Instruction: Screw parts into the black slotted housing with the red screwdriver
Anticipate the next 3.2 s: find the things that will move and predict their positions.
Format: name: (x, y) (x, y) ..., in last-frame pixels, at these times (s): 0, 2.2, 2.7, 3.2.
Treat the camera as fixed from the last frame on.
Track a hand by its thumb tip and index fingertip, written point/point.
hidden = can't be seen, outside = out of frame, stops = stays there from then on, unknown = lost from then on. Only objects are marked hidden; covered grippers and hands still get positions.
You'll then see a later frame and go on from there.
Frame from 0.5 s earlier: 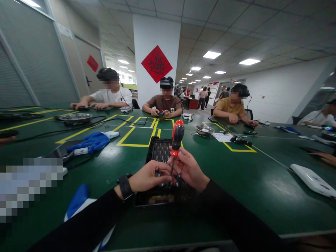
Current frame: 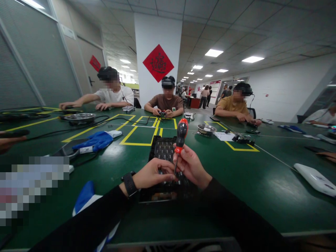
red and black screwdriver: (180, 144) (189, 158) stops
left hand: (176, 179)/(178, 176) (148, 141)/(149, 147) (148, 141)/(149, 146) (140, 126)/(144, 130)

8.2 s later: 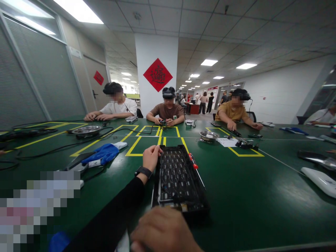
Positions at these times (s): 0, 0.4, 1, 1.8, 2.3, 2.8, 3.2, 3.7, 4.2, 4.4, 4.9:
red and black screwdriver: (195, 167) (196, 167) (196, 168) (204, 156) (197, 156) (199, 150) (191, 152) (189, 155) stops
left hand: (159, 146)/(162, 153) (181, 160)/(179, 161) (157, 156)/(156, 163) (158, 155)/(155, 161) (157, 154)/(155, 161) (157, 151)/(154, 157) (182, 161)/(179, 169) (185, 172)/(181, 176) (183, 187)/(184, 183) stops

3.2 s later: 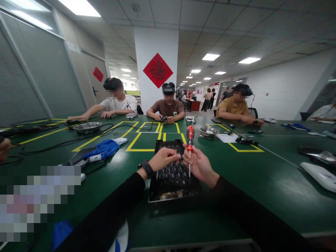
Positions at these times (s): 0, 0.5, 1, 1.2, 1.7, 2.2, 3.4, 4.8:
red and black screwdriver: (190, 146) (187, 149) (187, 149) (187, 149) (186, 150) (187, 149) (198, 143) (194, 155)
left hand: (181, 155)/(178, 164) (184, 166)/(180, 170) (181, 180)/(183, 177) (179, 182)/(181, 179) (180, 181)/(182, 178) (181, 179)/(184, 176) (178, 178)/(182, 173) (180, 160)/(179, 156)
right hand: (193, 147)/(186, 146) (191, 149)/(180, 146) (188, 154)/(182, 149) (189, 153)/(179, 149) (188, 154)/(182, 150) (190, 152)/(181, 149) (201, 144)/(194, 143) (180, 162)/(178, 161)

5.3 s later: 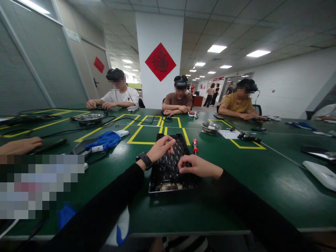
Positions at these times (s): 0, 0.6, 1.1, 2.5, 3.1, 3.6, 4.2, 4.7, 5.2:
red and black screwdriver: (195, 149) (195, 149) (195, 149) (192, 147) (194, 149) (197, 145) (199, 133) (193, 137) (191, 137)
left hand: (175, 141)/(175, 143) (170, 135)/(173, 141) (168, 134)/(174, 141) (157, 143)/(155, 152) unknown
right hand: (180, 171)/(180, 171) (176, 178)/(177, 179) (177, 177)/(178, 178) (195, 149)/(193, 144) (191, 151)/(192, 150) (197, 147)/(198, 143) (202, 134)/(195, 133) (195, 138)/(186, 134) (190, 142)/(185, 136)

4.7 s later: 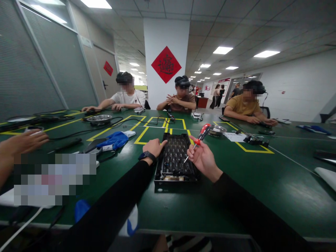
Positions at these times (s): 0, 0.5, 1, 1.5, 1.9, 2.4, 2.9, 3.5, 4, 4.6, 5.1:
red and black screwdriver: (199, 139) (197, 139) (194, 141) (191, 142) (192, 143) (191, 141) (192, 142) (192, 140) (192, 140) (194, 139) (192, 142)
left hand: (167, 140)/(161, 147) (189, 160)/(185, 162) (186, 167)/(184, 165) (185, 167)/(182, 165) (184, 167)/(182, 166) (185, 166)/(183, 167) (184, 167)/(183, 167) (185, 165)/(184, 168) (185, 163)/(184, 166) (185, 163)/(184, 166) (184, 167)/(184, 166)
right hand: (200, 141)/(192, 136) (196, 144)/(190, 138) (195, 145)/(187, 139) (192, 148)/(186, 140) (190, 150)/(189, 146) (192, 148)/(187, 143) (192, 148)/(186, 143) (191, 149)/(188, 144) (193, 147)/(187, 143) (193, 147)/(188, 142) (193, 148)/(187, 140)

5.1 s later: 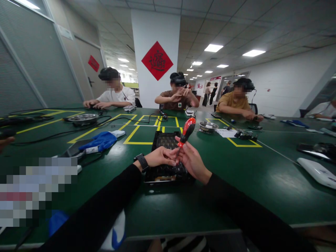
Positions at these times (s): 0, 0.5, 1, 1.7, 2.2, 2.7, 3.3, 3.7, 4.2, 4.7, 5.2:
red and black screwdriver: (183, 139) (183, 141) (184, 140) (199, 132) (198, 142) (196, 143) (194, 144) (198, 141) (190, 152) (189, 150) (189, 148)
left hand: (176, 166)/(176, 165) (175, 169)/(172, 166) (176, 168)/(176, 165) (174, 149)/(174, 150) (172, 146)/(164, 151) (171, 146)/(170, 147) (171, 155)/(170, 151) (171, 155)/(171, 153) (169, 155)/(171, 153) (170, 152)/(176, 147) (174, 156)/(178, 147)
right hand: (184, 146)/(178, 137) (181, 148)/(178, 141) (183, 146)/(179, 138) (196, 137)/(194, 134) (192, 143)/(193, 145) unknown

